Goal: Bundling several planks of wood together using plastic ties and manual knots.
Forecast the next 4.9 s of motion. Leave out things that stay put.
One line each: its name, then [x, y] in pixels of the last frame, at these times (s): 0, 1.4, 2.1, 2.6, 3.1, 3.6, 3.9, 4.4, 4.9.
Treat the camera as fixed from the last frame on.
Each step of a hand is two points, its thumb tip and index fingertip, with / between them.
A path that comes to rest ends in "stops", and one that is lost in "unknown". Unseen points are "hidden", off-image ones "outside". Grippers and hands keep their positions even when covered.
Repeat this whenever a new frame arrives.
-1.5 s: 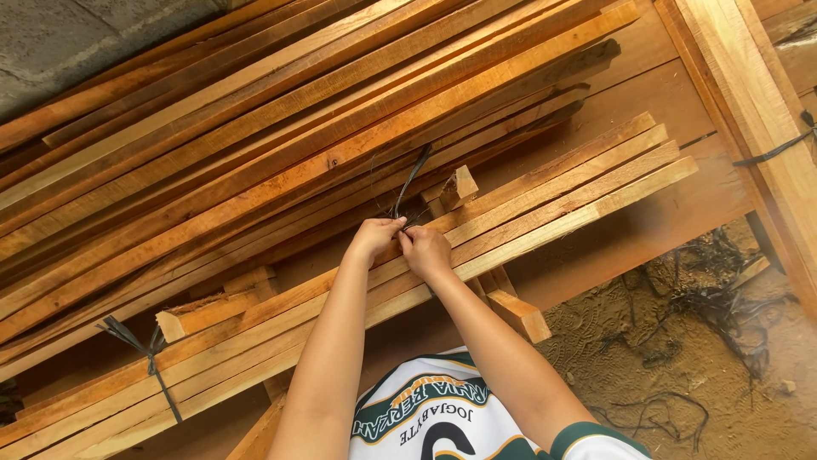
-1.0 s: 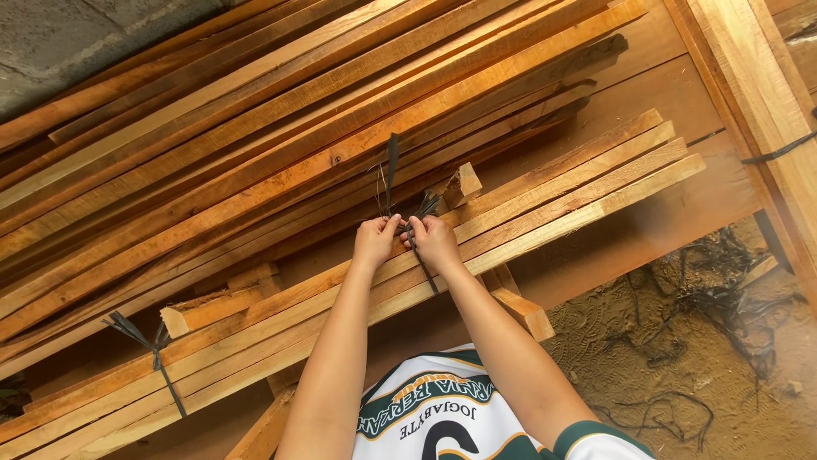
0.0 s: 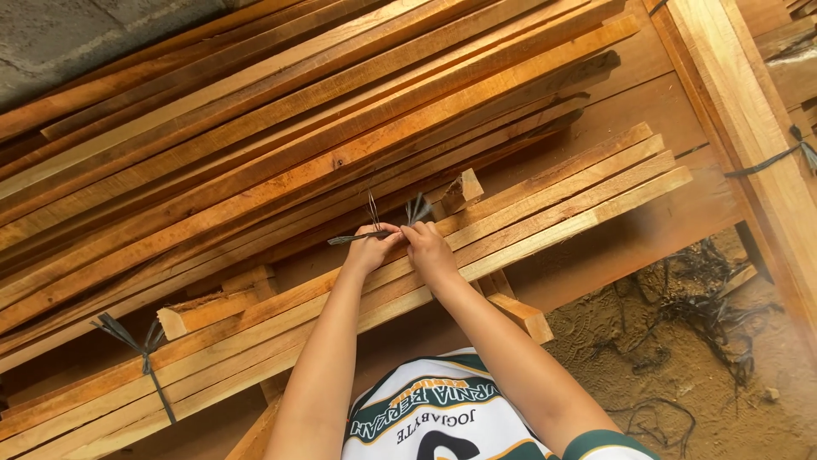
left hand: [402, 237]/[402, 234] [398, 223]/[397, 227] [385, 211]/[387, 224] [407, 234]/[405, 234] [375, 220]/[347, 226] [412, 231]/[406, 239] [409, 223]/[406, 239] [405, 212]/[410, 227] [392, 210]/[397, 220]
right hand: [415, 244]/[401, 231] [411, 234]/[402, 232] [408, 255]/[411, 256] [408, 255]/[412, 253] stops

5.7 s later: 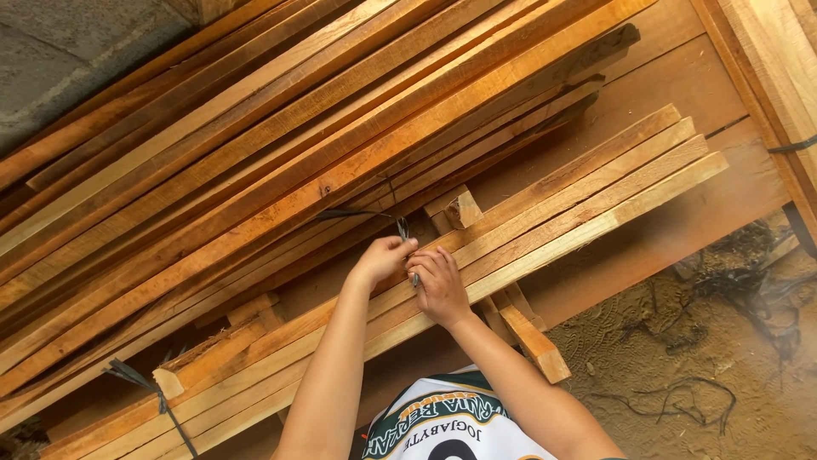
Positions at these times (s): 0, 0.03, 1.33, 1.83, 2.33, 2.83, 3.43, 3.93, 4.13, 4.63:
left hand: [413, 241]/[415, 248] [414, 249]/[414, 253] [402, 228]/[409, 239] [405, 228]/[412, 239] [405, 228]/[411, 239] [405, 229]/[413, 239] [385, 238]/[393, 243] [385, 258]/[405, 236] [401, 261]/[405, 240] [403, 252]/[405, 246]
right hand: [409, 273]/[411, 277] [409, 272]/[411, 277] [410, 278]/[409, 279] [404, 272]/[413, 258] [415, 271]/[426, 275] [403, 268]/[407, 280] [394, 253]/[397, 248] [399, 244]/[400, 254] stops

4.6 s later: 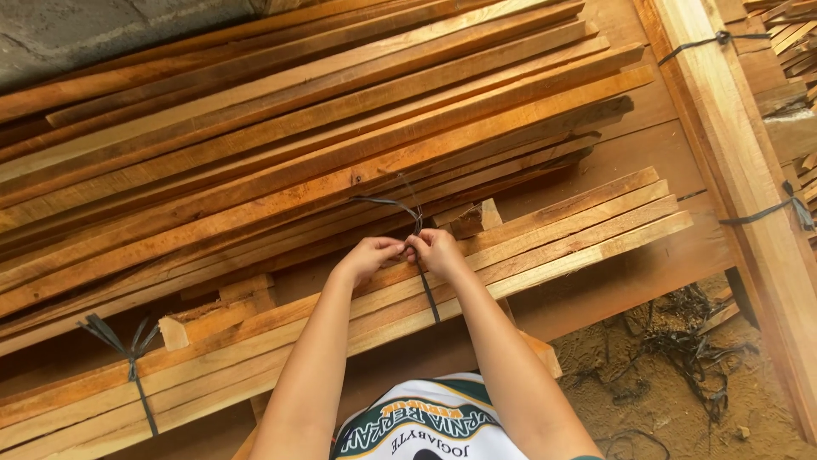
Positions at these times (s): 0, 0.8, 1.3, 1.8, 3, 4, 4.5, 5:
black plastic tie: [416, 240] [417, 241] [414, 246] [414, 249] [415, 263] stops
right hand: [406, 240]/[405, 253] [419, 250]/[411, 246] [417, 255]/[416, 256] [418, 254]/[413, 261] [429, 280]/[431, 289] [416, 279]/[418, 276] [420, 261]/[411, 266] [418, 272]/[409, 278]

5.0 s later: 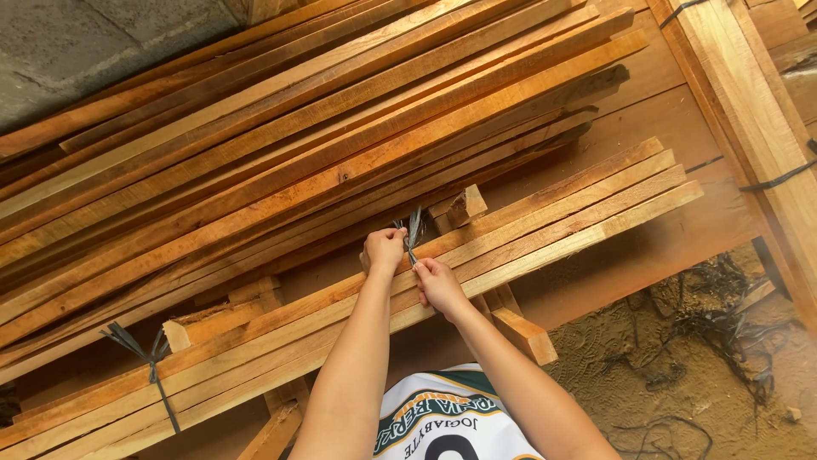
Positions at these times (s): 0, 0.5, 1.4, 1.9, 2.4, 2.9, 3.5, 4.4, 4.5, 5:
black plastic tie: [411, 253] [412, 236] [417, 244] stops
left hand: [402, 232]/[403, 235] [406, 230]/[409, 237] [418, 248]/[416, 249] [369, 309]/[343, 288] [378, 339]/[349, 293] [363, 337]/[345, 290] [378, 338]/[346, 294] [340, 282]/[321, 271] [343, 290]/[321, 286] [348, 314]/[326, 292]
right hand: [419, 265]/[411, 270] [411, 241]/[411, 239] [405, 212]/[404, 215] [414, 303]/[427, 264] [407, 320]/[423, 262] [429, 322]/[423, 275] [434, 316]/[425, 272] [368, 274]/[370, 246] [360, 287]/[388, 263] [358, 309]/[385, 272]

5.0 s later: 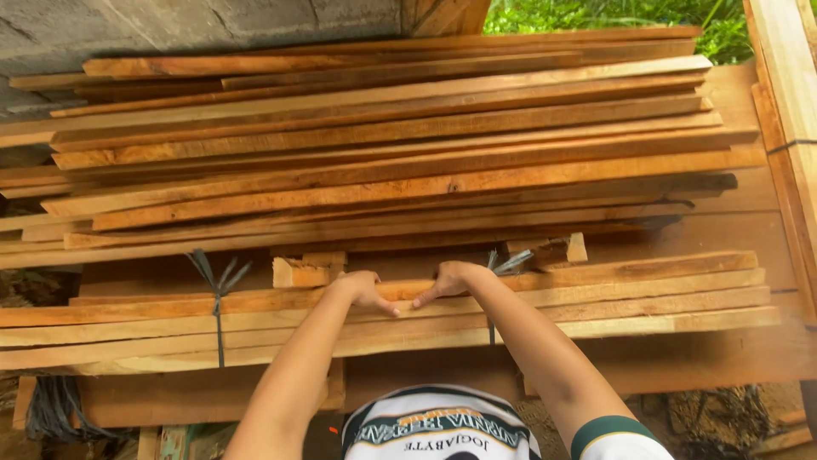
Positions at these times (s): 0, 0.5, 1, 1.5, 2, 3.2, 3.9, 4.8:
bundle of wooden planks: [389, 319] [384, 323] [390, 337] [395, 347] [395, 345] [402, 350] [392, 350] [391, 355]
left hand: [397, 314]/[376, 288] [375, 346]/[370, 300] [372, 361]/[375, 323] [388, 373]/[386, 329] [391, 370]/[386, 326] [347, 352]/[356, 342] [406, 337]/[422, 342] [450, 341]/[466, 349]
right hand: [414, 312]/[440, 288] [433, 344]/[446, 296] [446, 362]/[444, 314] [445, 375]/[452, 328] [444, 373]/[453, 328] [296, 354]/[323, 333] [416, 344]/[441, 327] [488, 366]/[473, 386]

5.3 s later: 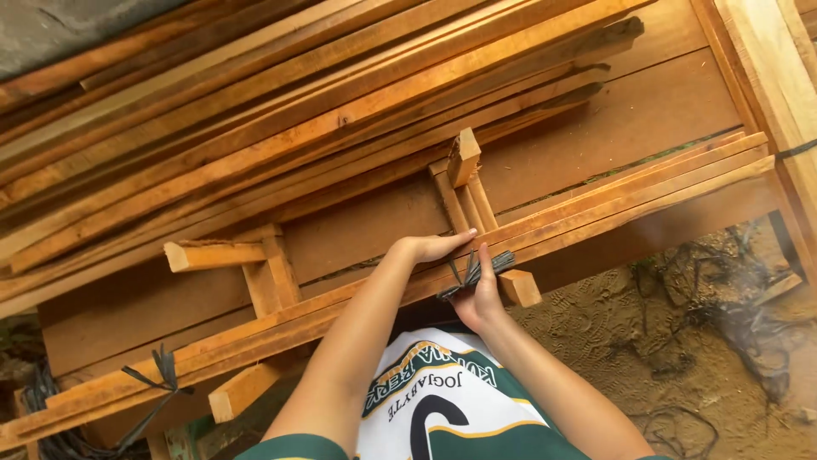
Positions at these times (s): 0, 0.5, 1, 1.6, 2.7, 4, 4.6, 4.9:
bundle of wooden planks: [368, 295] [347, 292] [343, 293] [354, 296] [345, 265] [344, 272] stops
left hand: [480, 231]/[454, 247] [469, 237]/[449, 242] [443, 285]/[440, 244] [368, 322]/[382, 328] [302, 287]/[323, 282] [371, 271]/[376, 270] [416, 283]/[412, 219] [417, 283]/[411, 218]
right hand: [489, 239]/[455, 245] [486, 232]/[448, 234] [464, 236]/[453, 246] [383, 268]/[386, 265] [343, 246]/[383, 228] [409, 298]/[415, 313] [455, 221]/[432, 237] [448, 217]/[436, 242]

